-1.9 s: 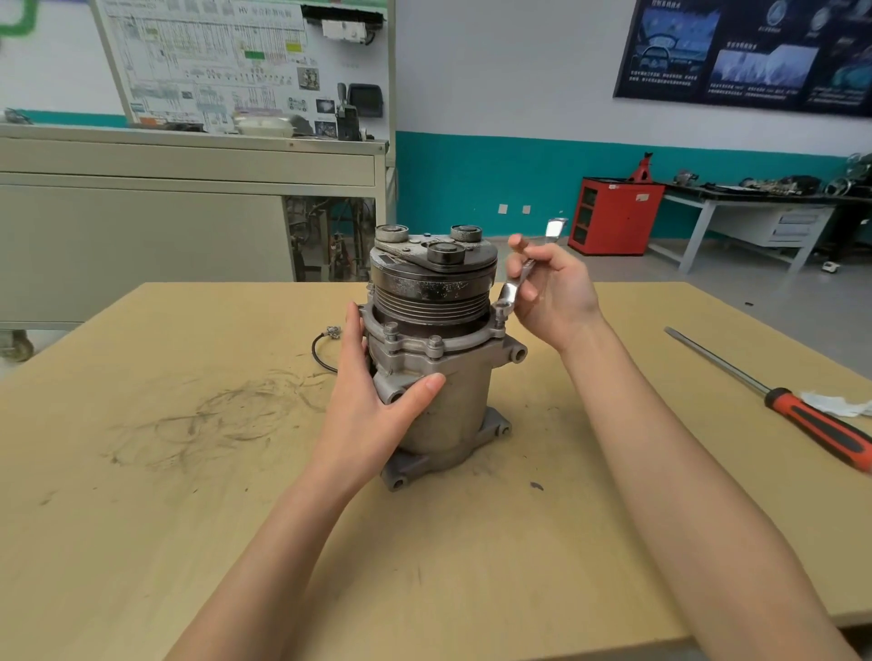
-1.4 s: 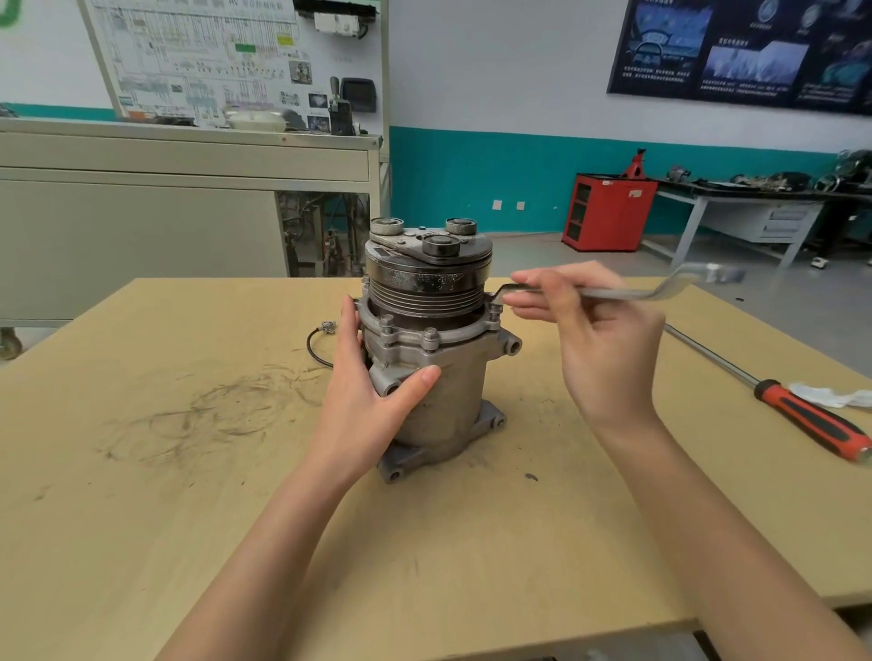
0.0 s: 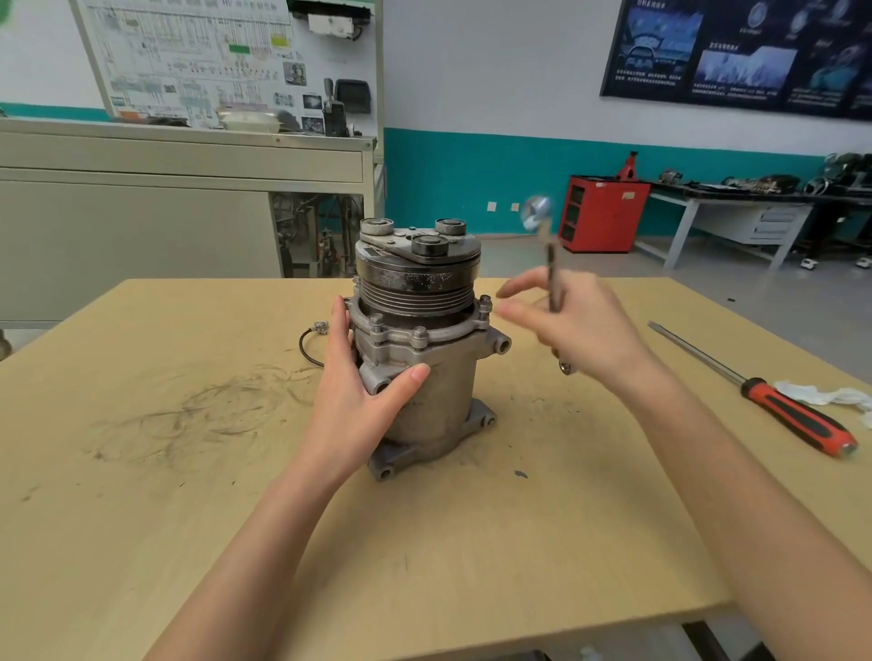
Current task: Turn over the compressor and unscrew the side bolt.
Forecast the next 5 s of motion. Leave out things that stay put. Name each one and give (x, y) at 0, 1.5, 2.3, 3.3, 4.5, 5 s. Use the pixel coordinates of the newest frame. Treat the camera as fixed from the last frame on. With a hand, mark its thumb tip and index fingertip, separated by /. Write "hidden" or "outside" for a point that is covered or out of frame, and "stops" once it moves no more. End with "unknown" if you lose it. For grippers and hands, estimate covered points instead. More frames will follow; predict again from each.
silver offset ring wrench: (553, 279) (601, 291) (603, 311) (589, 303) (573, 314) (569, 271)
right hand: (489, 300)/(496, 303) (569, 256)/(527, 260) (564, 280)/(534, 274) (541, 274)/(519, 283) (528, 284)/(513, 278) (554, 260)/(546, 261)

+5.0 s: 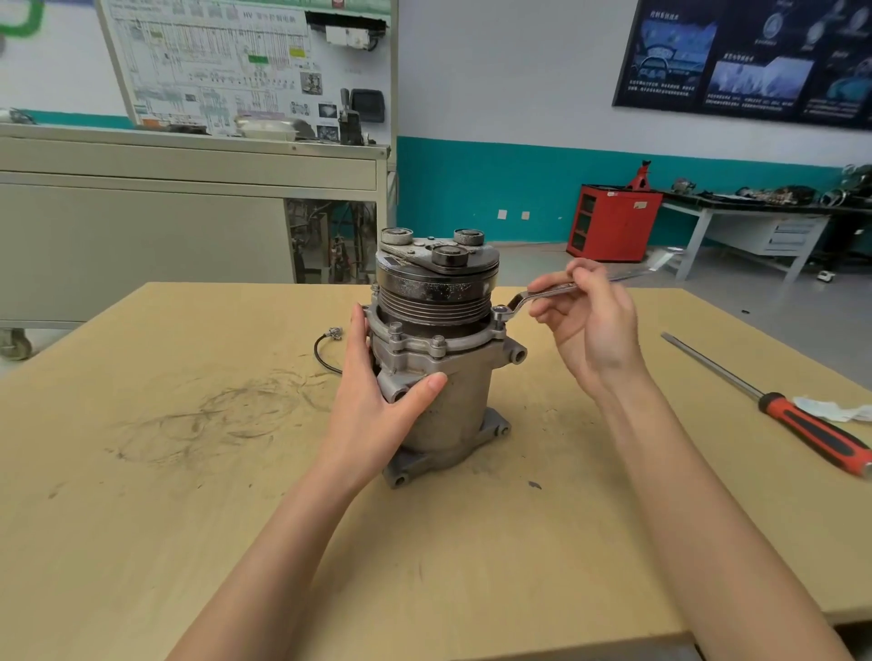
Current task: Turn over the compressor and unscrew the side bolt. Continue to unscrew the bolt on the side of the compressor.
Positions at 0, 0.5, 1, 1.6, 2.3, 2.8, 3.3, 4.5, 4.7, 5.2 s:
silver offset ring wrench: (586, 282) (587, 251) (581, 354) (541, 281) (572, 352) (615, 300) (598, 263) (543, 275) (627, 243) (535, 249)
short dark hex bolt: (500, 323) (500, 321) (498, 320) (499, 319) (499, 320) (500, 320) (500, 317) (501, 316) (549, 291) (573, 373)
right hand: (571, 271)/(564, 272) (588, 224)/(555, 243) (545, 319)/(529, 311) (542, 260)/(531, 275) (524, 327)/(522, 313) (582, 283)/(559, 296) (596, 239)/(559, 259) (543, 254)/(536, 264) (634, 213)/(604, 230) (514, 255)/(511, 254)

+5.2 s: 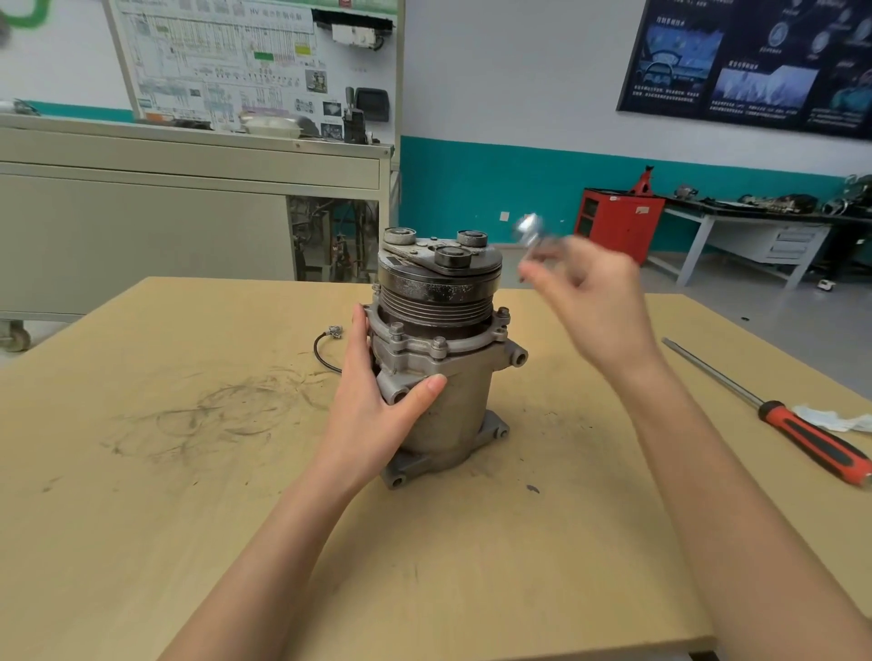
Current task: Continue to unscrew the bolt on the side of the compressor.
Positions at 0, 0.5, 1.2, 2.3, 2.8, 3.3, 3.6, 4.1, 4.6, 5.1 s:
gray metal compressor with pulley: (437, 356) (437, 356) (439, 357) (427, 363) (428, 373) stops
silver offset ring wrench: (538, 252) (606, 407) (618, 346) (516, 380) (598, 354) (603, 281) (535, 361) (540, 306) (596, 330) (549, 411)
short dark hex bolt: (574, 378) (590, 437) (578, 473) stops
short hex bolt: (439, 346) (439, 346) (444, 348) (465, 348) (470, 350) (475, 344) (475, 343) (476, 343) (469, 355) (467, 355)
left hand: (447, 375)/(357, 292) (440, 375)/(350, 284) (453, 364)/(381, 285) (449, 383)/(382, 294) (447, 382)/(380, 296) stops
right hand: (517, 257)/(514, 256) (574, 421)/(607, 438) (568, 337)/(540, 335) (465, 346)/(477, 339) (573, 328)/(536, 338) (572, 261)/(525, 294) (482, 334)/(480, 332) (533, 293)/(513, 308) (532, 307)/(506, 311) (514, 364)/(486, 353)

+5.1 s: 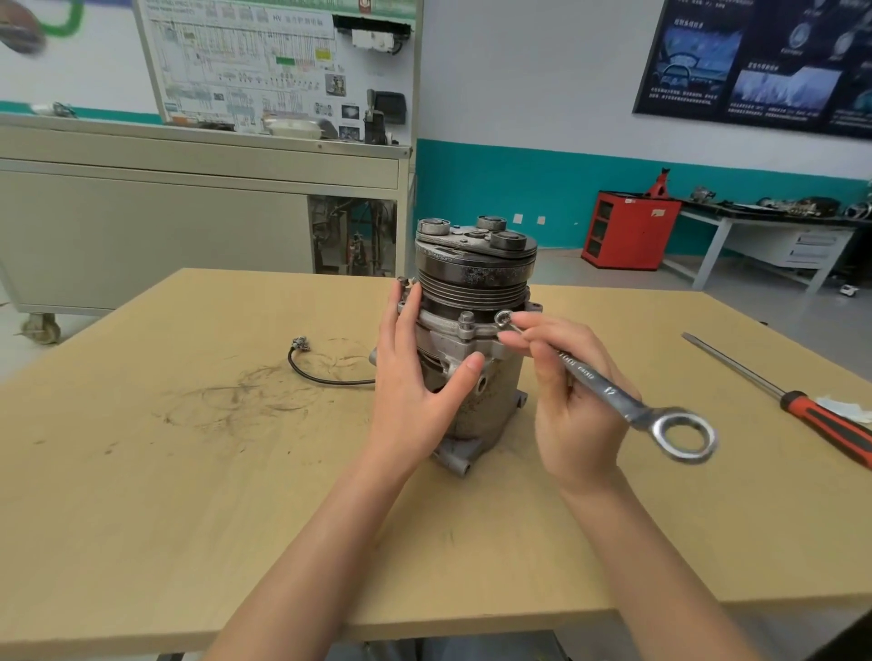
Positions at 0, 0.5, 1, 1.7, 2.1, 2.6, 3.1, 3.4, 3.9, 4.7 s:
silver offset ring wrench: (586, 372) (617, 355) (570, 278) (598, 360) (607, 367) (601, 364) (562, 286) (616, 270) (529, 351) (454, 387)
right hand: (553, 328)/(524, 321) (575, 316)/(546, 321) (570, 253)/(545, 275) (564, 315)/(539, 307) (572, 321)/(540, 318) (566, 320)/(533, 317) (561, 268)/(538, 284) (624, 244)/(574, 272) (482, 315)/(506, 320) (432, 332)/(478, 340)

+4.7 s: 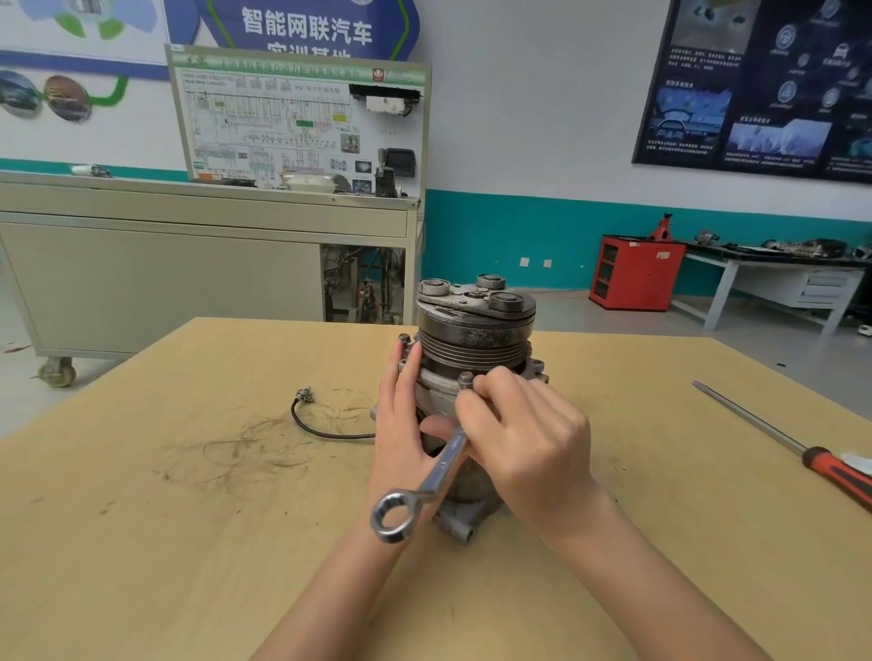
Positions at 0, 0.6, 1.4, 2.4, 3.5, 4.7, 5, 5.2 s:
silver offset ring wrench: (454, 451) (598, 427) (629, 317) (475, 409) (407, 410) (575, 341) (632, 308) (584, 289)
left hand: (489, 414)/(426, 336) (480, 419)/(422, 338) (482, 417)/(422, 336) (477, 416)/(424, 337) (466, 404)/(422, 338) (483, 420)/(421, 337) stops
right hand: (432, 394)/(478, 402) (557, 370)/(515, 386) (621, 292)/(560, 323) (471, 374)/(485, 379) (460, 356)/(440, 381) (568, 322)/(566, 308) (632, 280)/(605, 297) (552, 298)/(539, 294)

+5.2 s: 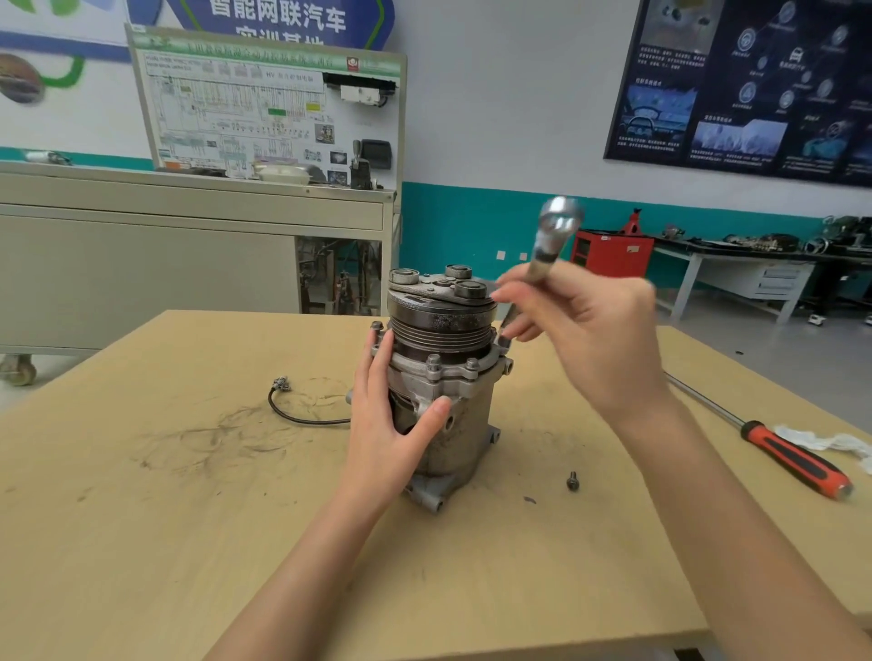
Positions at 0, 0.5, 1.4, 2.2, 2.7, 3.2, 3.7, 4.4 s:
silver offset ring wrench: (534, 275) (412, 396) (557, 350) (471, 344) (386, 390) (528, 338) (612, 284) (434, 406)
left hand: (448, 398)/(392, 324) (437, 393)/(396, 326) (447, 397)/(392, 324) (445, 395)/(394, 324) (432, 387)/(394, 326) (446, 396)/(390, 326) (446, 392)/(390, 324) (443, 401)/(393, 329)
right hand: (506, 283)/(496, 280) (433, 359)/(424, 364) (567, 339)/(563, 343) (453, 331)/(466, 335) (403, 359)/(419, 363) (541, 320)/(533, 333) (597, 256)/(557, 290) (428, 369)/(449, 372)

